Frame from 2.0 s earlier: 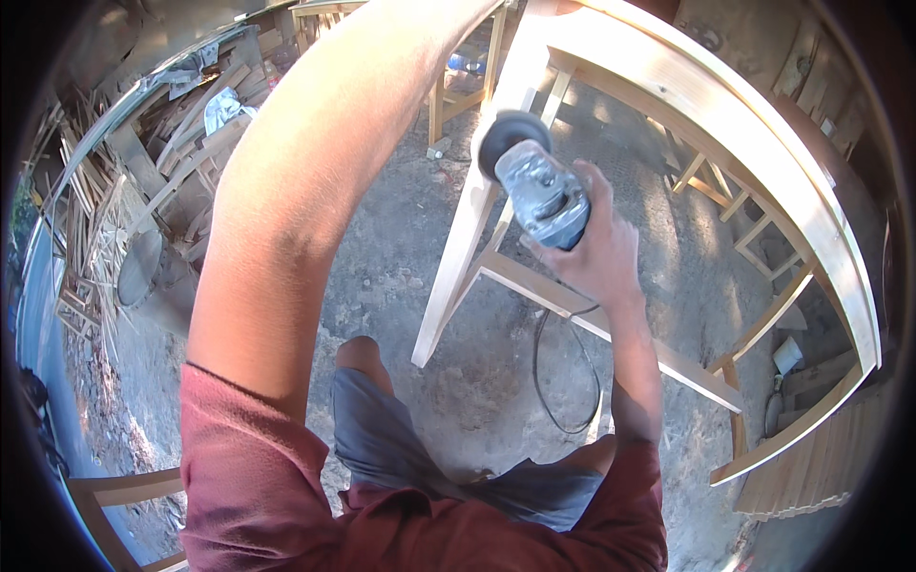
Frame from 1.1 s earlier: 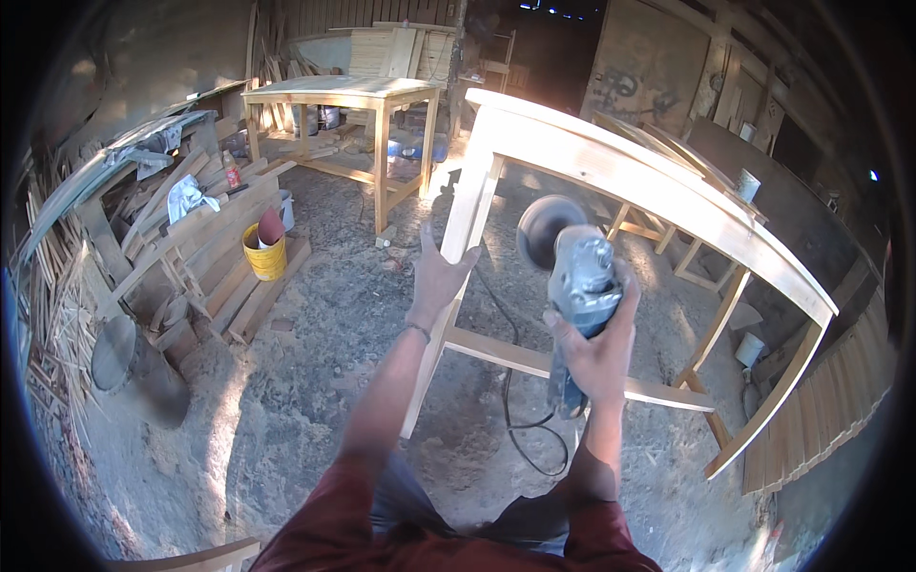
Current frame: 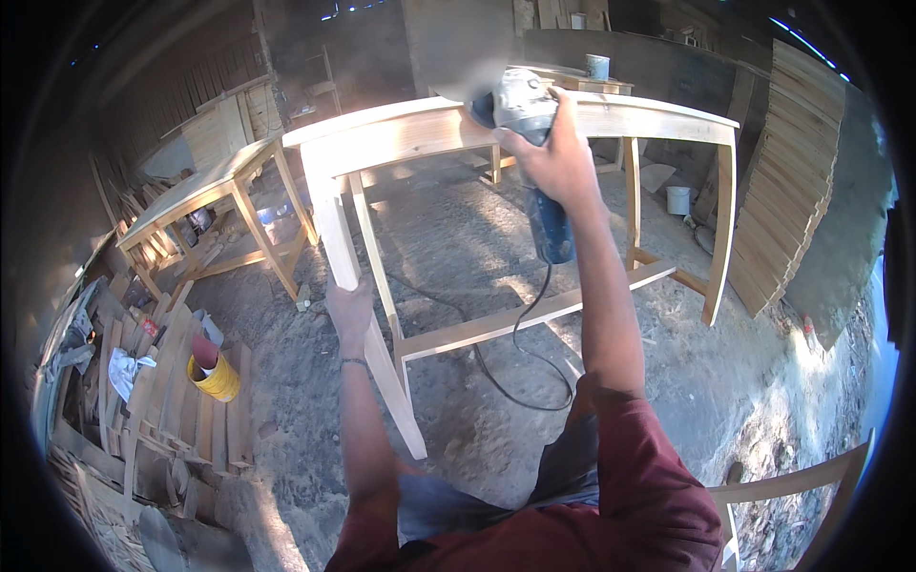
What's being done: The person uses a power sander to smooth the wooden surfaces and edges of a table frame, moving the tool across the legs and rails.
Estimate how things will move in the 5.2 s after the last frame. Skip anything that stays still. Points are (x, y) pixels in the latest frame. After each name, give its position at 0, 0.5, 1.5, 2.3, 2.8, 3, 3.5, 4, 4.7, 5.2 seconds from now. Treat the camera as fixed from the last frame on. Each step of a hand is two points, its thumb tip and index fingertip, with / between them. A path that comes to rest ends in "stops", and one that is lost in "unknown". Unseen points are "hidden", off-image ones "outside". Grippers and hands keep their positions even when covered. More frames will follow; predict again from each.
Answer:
corded angle grinder with sanding disc: (532, 143) (667, 146) (323, 161) (699, 159) (691, 141) (659, 128) (740, 154) (690, 127) (720, 122) (715, 127)
light wooden table: (494, 186) (502, 185) (507, 183) (526, 183) (604, 160) (611, 164) (610, 160) (630, 143) (600, 126) (595, 133)
left hand: (364, 279)/(350, 266) (366, 280)/(352, 269) (364, 275)/(349, 260) (352, 293)/(324, 279) (522, 152)/(513, 80) (511, 143)/(503, 83) (500, 138)/(497, 87) (581, 89)/(555, 98) (564, 107)/(546, 104) (558, 111)/(540, 107)
right hand: (501, 133)/(554, 100) (658, 126)/(681, 127) (316, 195)/(347, 127) (693, 140)/(709, 135) (682, 140)/(698, 121) (658, 136)/(671, 106) (737, 142)/(746, 135) (692, 143)/(697, 118) (713, 121)/(724, 124) (713, 128)/(722, 128)

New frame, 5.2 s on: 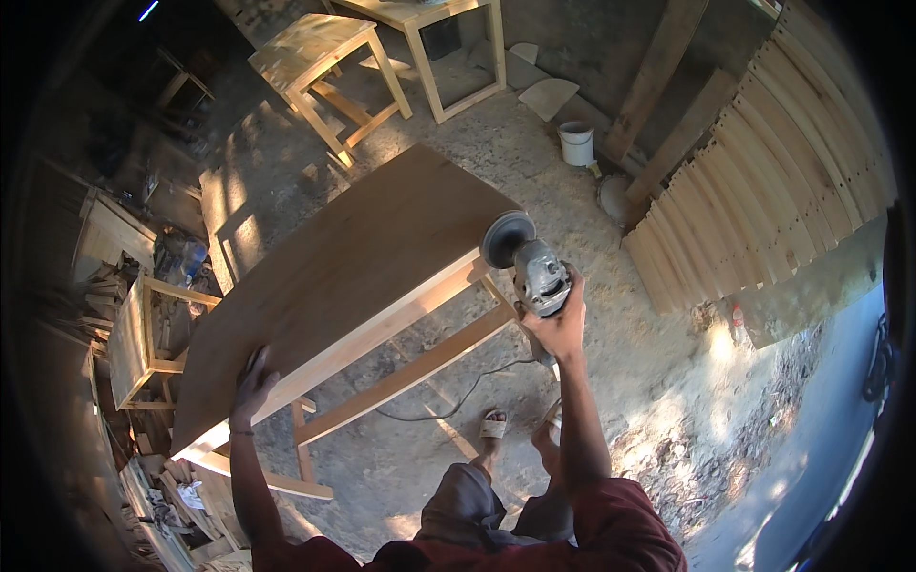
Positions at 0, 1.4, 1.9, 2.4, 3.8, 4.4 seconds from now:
corded angle grinder with sanding disc: (538, 280) (556, 237) (537, 289) (561, 261) (646, 332) (663, 193)
light wooden table: (351, 286) (401, 238) (402, 239) (407, 245) (430, 285) (425, 310)
left hand: (277, 377)/(266, 348) (364, 292)/(346, 276) (362, 288)/(344, 274) (367, 299)/(348, 282) (374, 286)/(358, 280) (402, 420)/(362, 438)
right hand: (520, 306)/(563, 266) (566, 262)/(552, 224) (538, 320)/(553, 265) (557, 293)/(565, 244) (637, 347)/(661, 313) (656, 203)/(673, 179)

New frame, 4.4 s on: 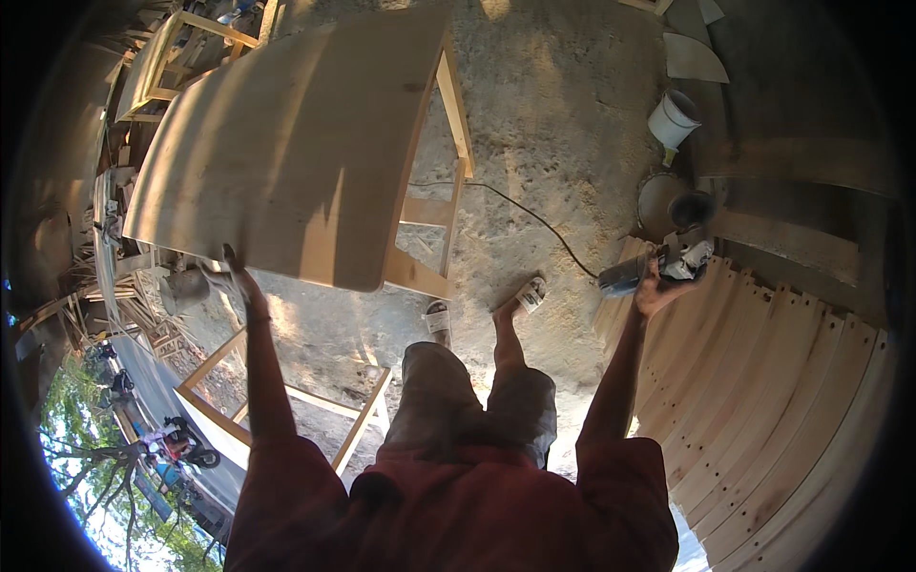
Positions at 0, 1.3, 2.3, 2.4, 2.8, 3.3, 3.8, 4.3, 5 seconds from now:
corded angle grinder with sanding disc: (670, 260) (559, 118) (451, 78) (411, 86) (254, 187) (159, 248) (121, 312) (94, 387) (64, 289)
light wooden table: (308, 164) (246, 242) (137, 255) (126, 270) (108, 271) (105, 290) (107, 293) (107, 293) (103, 286)
left hand: (230, 251)/(207, 245) (397, 352)/(405, 345) (173, 313)/(160, 280) (147, 318)/(135, 288) (111, 287)/(105, 254) (107, 285)/(110, 249) (182, 336)/(172, 308) (171, 361)/(172, 381) (182, 341)/(187, 344)
right hand: (648, 261)/(698, 261) (544, 102)/(552, 85) (441, 53)/(440, 66) (398, 50)/(395, 69) (228, 160)/(248, 152) (125, 216)/(147, 224) (86, 297)/(116, 289) (110, 400)/(73, 364) (67, 306)/(45, 256)

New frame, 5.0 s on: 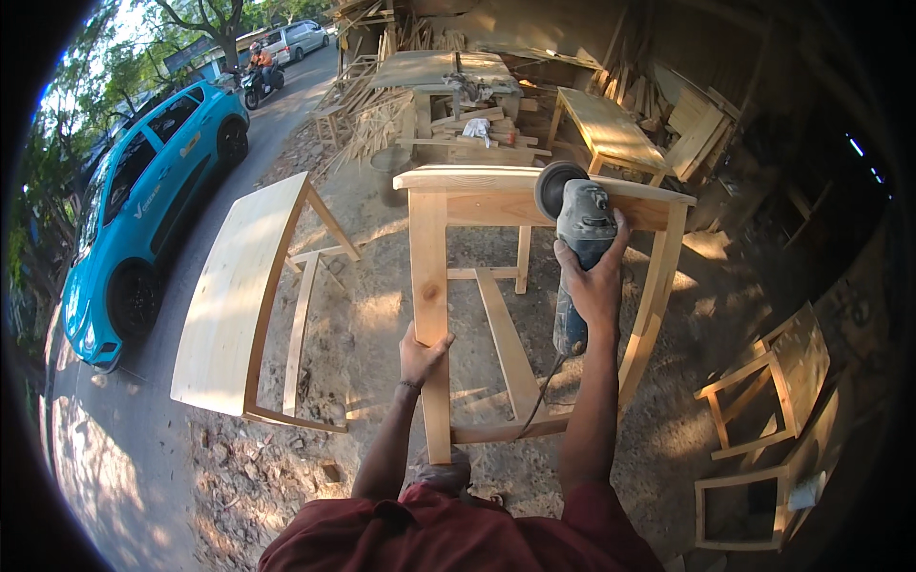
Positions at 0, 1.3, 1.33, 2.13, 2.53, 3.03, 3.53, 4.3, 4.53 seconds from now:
corded angle grinder with sanding disc: (581, 240) (663, 244) (678, 247) (640, 220) (712, 240) (721, 254) (706, 236) (509, 157) (544, 237)
light wooden table: (522, 236) (545, 221) (548, 218) (559, 220) (563, 214) (566, 212) (557, 222) (502, 195) (498, 189)
left hand: (450, 335)/(436, 325) (443, 339)/(427, 328) (443, 338)/(424, 325) (434, 313)/(386, 298) (428, 308)/(385, 296) (426, 304)/(386, 295) (426, 305)/(391, 299) (460, 255)/(421, 224) (455, 203)/(434, 184)
right hand: (563, 242)/(621, 210) (644, 245)/(688, 229) (661, 245)/(701, 233) (626, 242)/(669, 209) (706, 236)/(728, 226) (735, 233)/(713, 239) (694, 238)/(721, 221) (490, 176)/(532, 129) (531, 253)/(569, 211)

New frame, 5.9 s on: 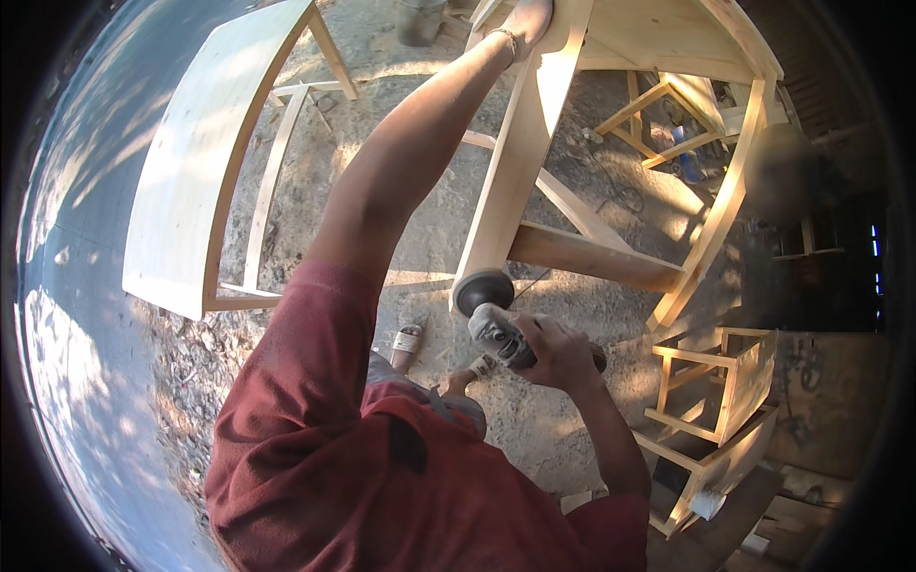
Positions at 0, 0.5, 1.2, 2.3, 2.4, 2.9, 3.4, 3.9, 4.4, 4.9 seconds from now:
corded angle grinder with sanding disc: (504, 332) (519, 270) (514, 293) (585, 208) (620, 171) (606, 166) (633, 85) (696, 135) (653, 105) (641, 64)
light wooden table: (623, 93) (621, 89) (628, 87) (617, 105) (618, 114) (623, 115) (622, 125) (629, 120) (627, 118) (619, 114)
left hand: outside outside/(554, 9) (519, 38)/(565, 60) (478, 115)/(547, 147) (479, 125)/(546, 158) (480, 148)/(533, 157) (505, 193)/(535, 171) (504, 182)/(536, 164) (505, 169)/(539, 166) (496, 152)/(540, 168)
right hand: (512, 361)/(513, 313) (520, 306)/(539, 242) (525, 325)/(540, 268) (570, 254)/(619, 175) (595, 224)/(657, 142) (584, 224)/(641, 130) (620, 153)/(678, 60) (666, 182)/(731, 115) (631, 165)/(691, 81) (634, 127)/(685, 35)

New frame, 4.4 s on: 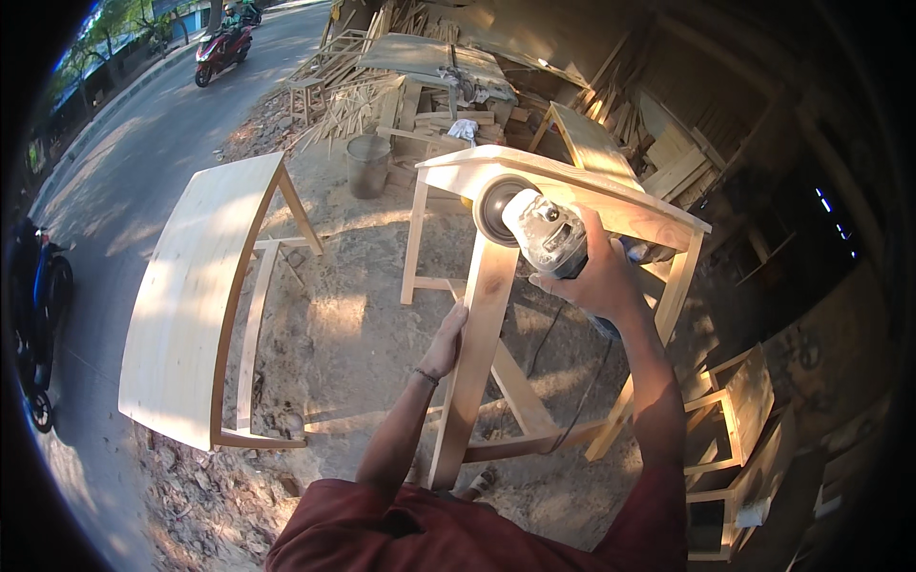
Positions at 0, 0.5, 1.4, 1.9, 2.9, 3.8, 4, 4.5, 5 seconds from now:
corded angle grinder with sanding disc: (547, 236) (532, 213) (486, 406) (476, 495) (519, 435) (577, 428) (616, 424) (589, 431) (514, 412)
light wooden table: (541, 243) (535, 242) (525, 247) (530, 304) (543, 272) (548, 289) (549, 290) (552, 286) (544, 267)
left hand: (461, 306)/(486, 297) (453, 294)/(487, 299) (458, 235)/(496, 250) (489, 173)/(491, 180) (493, 239)/(453, 214) (483, 271)/(440, 241) (487, 276)/(443, 246) (489, 256)/(448, 229) (489, 211)/(440, 185)
right hand: (540, 281)/(569, 207) (534, 258)/(558, 178) (478, 424)/(454, 383) (451, 497)/(434, 480) (499, 453)/(542, 421) (567, 425)/(596, 398) (607, 416)/(633, 395) (575, 437)/(608, 417) (495, 433)/(538, 400)

